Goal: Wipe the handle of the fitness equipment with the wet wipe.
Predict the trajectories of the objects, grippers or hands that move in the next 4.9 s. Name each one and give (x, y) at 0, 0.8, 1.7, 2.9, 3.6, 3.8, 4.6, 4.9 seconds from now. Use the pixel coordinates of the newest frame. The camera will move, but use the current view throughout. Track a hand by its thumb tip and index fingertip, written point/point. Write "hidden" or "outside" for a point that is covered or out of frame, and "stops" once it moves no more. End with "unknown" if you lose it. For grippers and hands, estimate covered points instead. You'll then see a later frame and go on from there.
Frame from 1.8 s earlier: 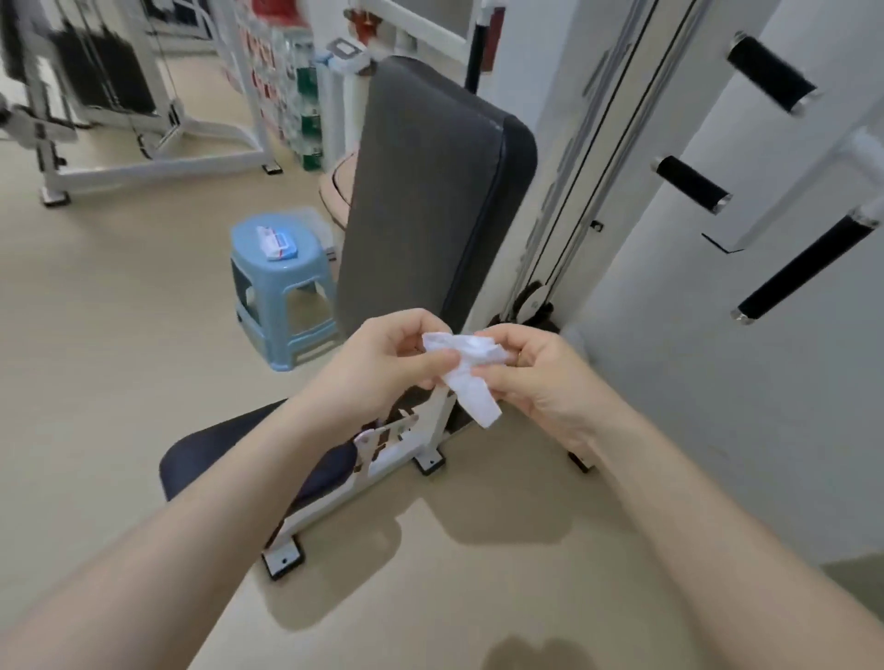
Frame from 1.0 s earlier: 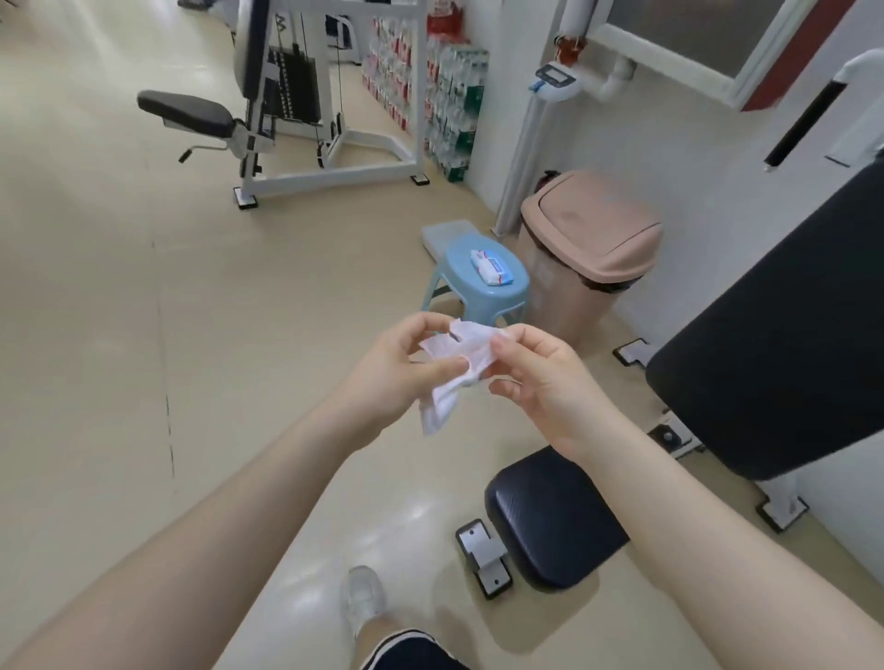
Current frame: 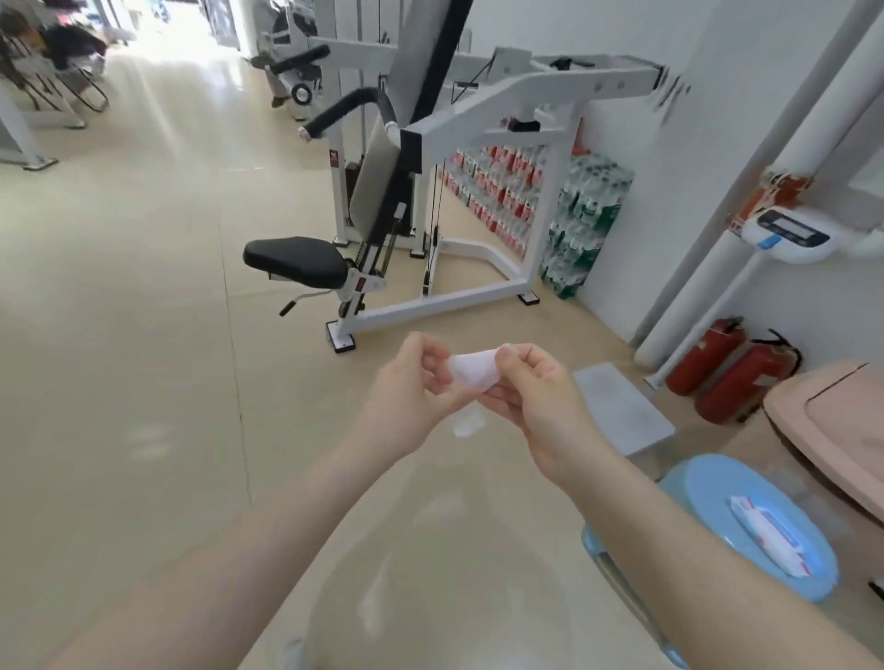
white wet wipe: (474, 372) (344, 128) (377, 95) (382, 102) (372, 84) (372, 82) (304, 124) (323, 109)
left hand: (480, 384)/(456, 358) (319, 104)/(325, 98) (370, 79)/(375, 86) (377, 97)/(392, 92) (372, 66)/(379, 72) (363, 67)/(374, 78) (338, 86)/(351, 87) (336, 89)/(348, 89)
right hand: (498, 350)/(491, 361) (365, 102)/(358, 123) (391, 88)/(388, 83) (363, 103)/(384, 119) (372, 102)/(376, 95) (368, 84)/(377, 95) (296, 119)/(314, 128) (318, 109)/(332, 110)

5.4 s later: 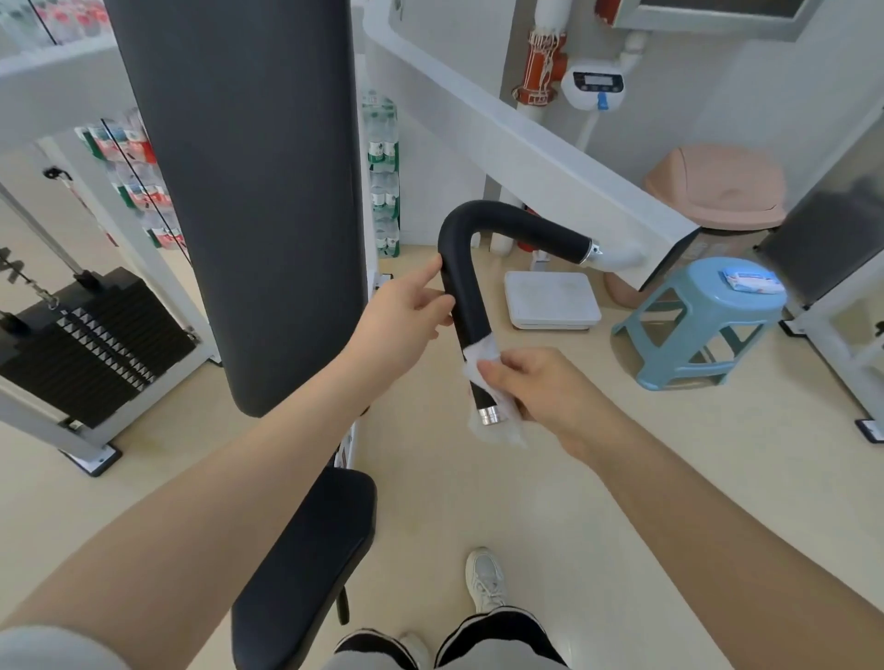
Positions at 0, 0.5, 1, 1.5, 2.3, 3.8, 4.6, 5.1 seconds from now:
white wet wipe: (495, 387) (456, 359) (438, 298) (488, 219) (471, 220) (467, 392) (452, 326) (512, 206)
left hand: (449, 292)/(444, 245) (423, 274)/(441, 249) (388, 217)/(410, 208) (453, 211)/(462, 200) (460, 214)/(464, 208) (478, 307)/(447, 237) (416, 252)/(420, 236) (450, 231)/(448, 206)
right hand: (475, 362)/(479, 387) (466, 358)/(452, 322) (440, 279)/(441, 285) (500, 204)/(504, 224) (512, 243)/(497, 224) (485, 344)/(459, 352) (449, 378)/(451, 382) (518, 216)/(529, 230)

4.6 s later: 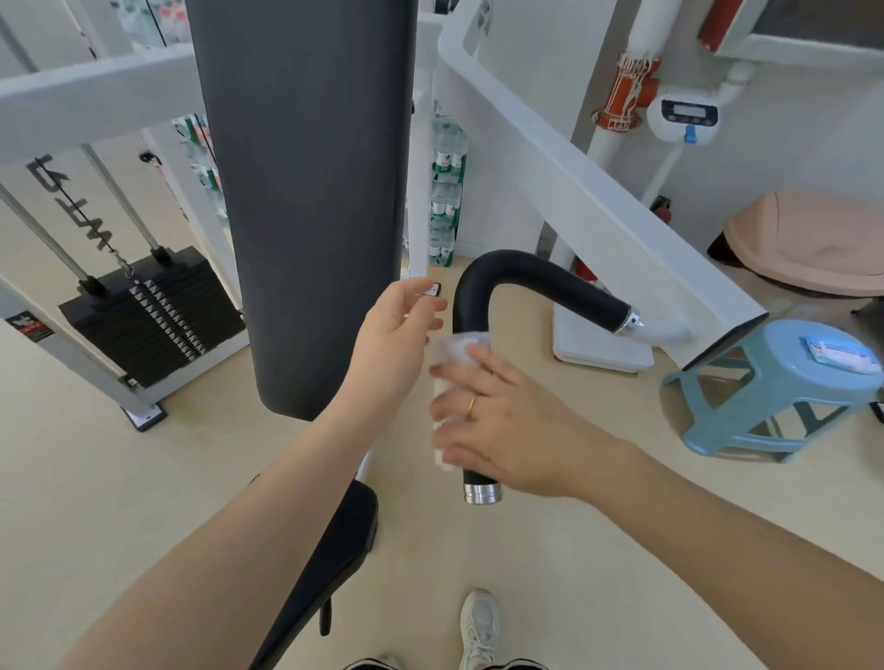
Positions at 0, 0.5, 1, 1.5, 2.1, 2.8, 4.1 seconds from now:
white wet wipe: (454, 380) (546, 256) (562, 258) (605, 304) (540, 305) (503, 306) (514, 448)
left hand: (429, 297)/(438, 278) (468, 280)/(471, 252) (481, 270)/(498, 256) (481, 268)/(495, 248) (480, 276)/(496, 256) (481, 279)/(495, 257) (448, 333)/(469, 335)
right hand: (438, 440)/(445, 438) (549, 269)/(563, 283) (560, 277)/(570, 261) (620, 311)/(603, 287) (567, 304)/(562, 286) (499, 327)/(459, 289) (500, 438)/(481, 426)

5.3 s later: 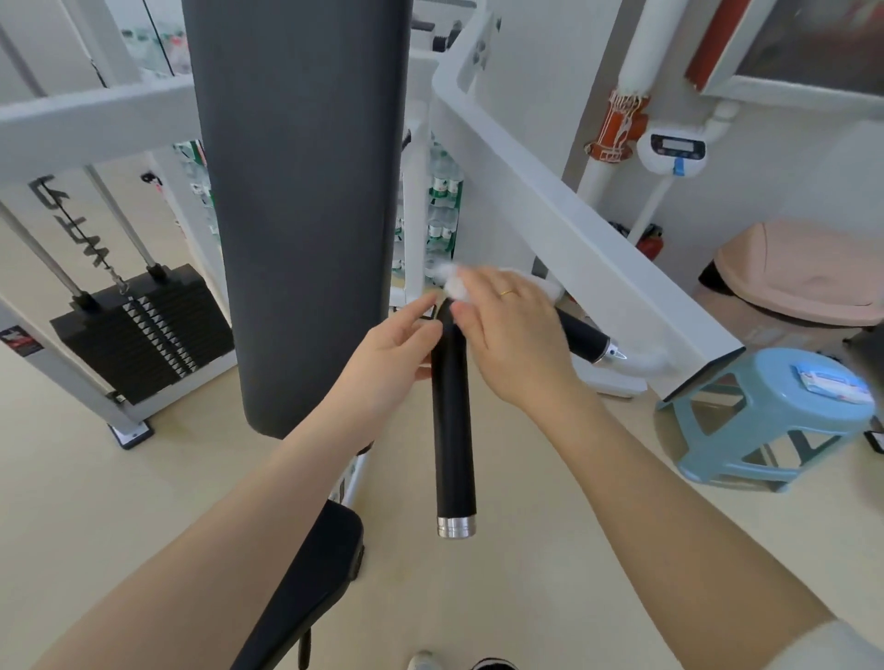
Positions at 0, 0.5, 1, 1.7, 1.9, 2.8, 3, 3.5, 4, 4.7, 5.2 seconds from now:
white wet wipe: (454, 283) (446, 304) (210, 439) outside outside outside outside outside outside outside outside
left hand: (438, 320)/(444, 286) (423, 313)/(460, 321) (143, 358)/(221, 391) outside outside outside outside outside outside outside outside
right hand: (462, 296)/(464, 280) (461, 318)/(441, 297) (210, 378)/(166, 389) outside outside outside outside outside outside outside outside

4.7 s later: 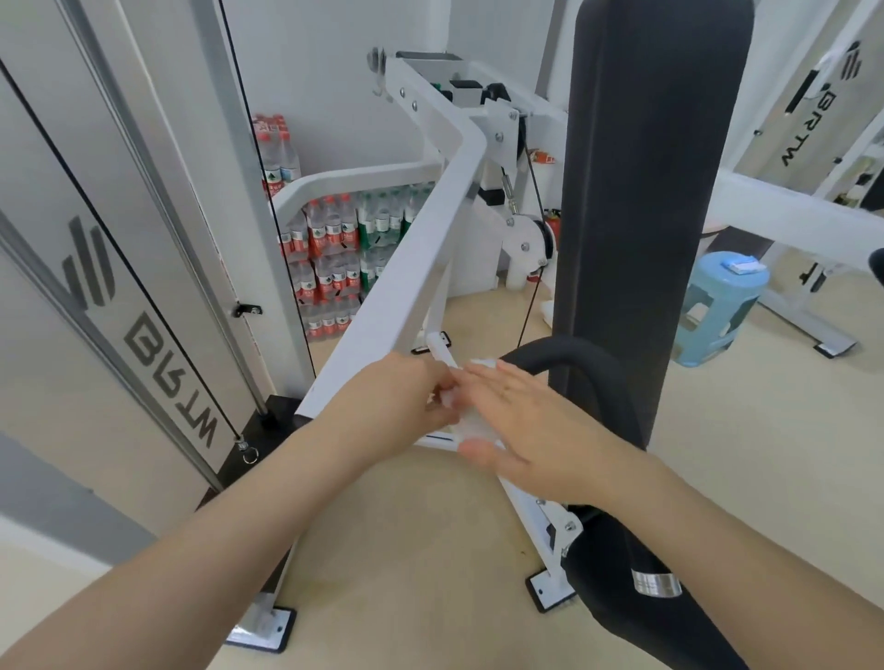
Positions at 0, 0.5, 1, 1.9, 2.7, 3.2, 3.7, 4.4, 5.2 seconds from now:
white wet wipe: (472, 409) (457, 406) (467, 390) (588, 402) (627, 465) (650, 513) (639, 547) (614, 473) (627, 496)
left hand: (462, 398)/(450, 383) (459, 410)/(438, 381) (458, 410)/(445, 375) (594, 400)/(553, 354) (612, 447)/(649, 435) (609, 449)/(637, 433) (566, 447)/(565, 426) (586, 459)/(597, 443) (585, 514)/(620, 458)
right hand: (451, 431)/(438, 394) (478, 406)/(464, 389) (510, 378)/(487, 370) (615, 361)/(579, 378) (617, 450)/(594, 439) (674, 586)/(610, 485) (631, 529)/(610, 519) (621, 456)/(585, 430) (613, 485)/(596, 475)

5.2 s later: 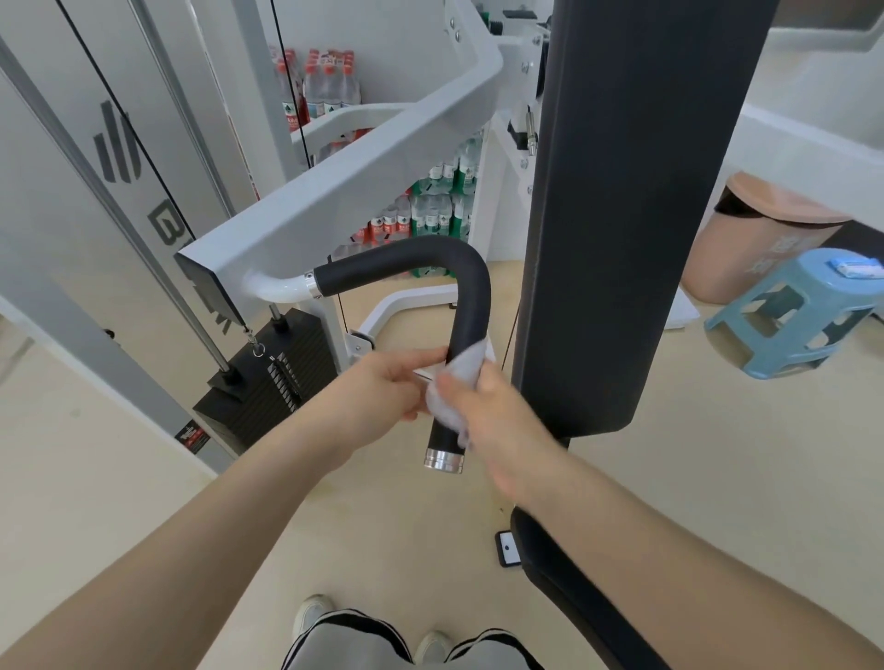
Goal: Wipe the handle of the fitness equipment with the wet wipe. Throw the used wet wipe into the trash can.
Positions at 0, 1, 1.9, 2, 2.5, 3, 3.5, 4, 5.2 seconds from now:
white wet wipe: (456, 390) (454, 248) (348, 265) (380, 266) (441, 260) (468, 286) (500, 497) outside outside
left hand: (408, 393)/(460, 354) (362, 266)/(380, 242) (312, 276)/(303, 265) (312, 271)/(308, 261) (343, 292)/(359, 269) (430, 371)/(443, 346) (461, 467)/(483, 443) outside outside
right hand: (435, 370)/(439, 368) (459, 268)/(464, 241) (364, 271)/(359, 242) (395, 275)/(387, 254) (413, 270)/(433, 275) (442, 306)/(448, 330) (484, 540)/(476, 521) outside outside

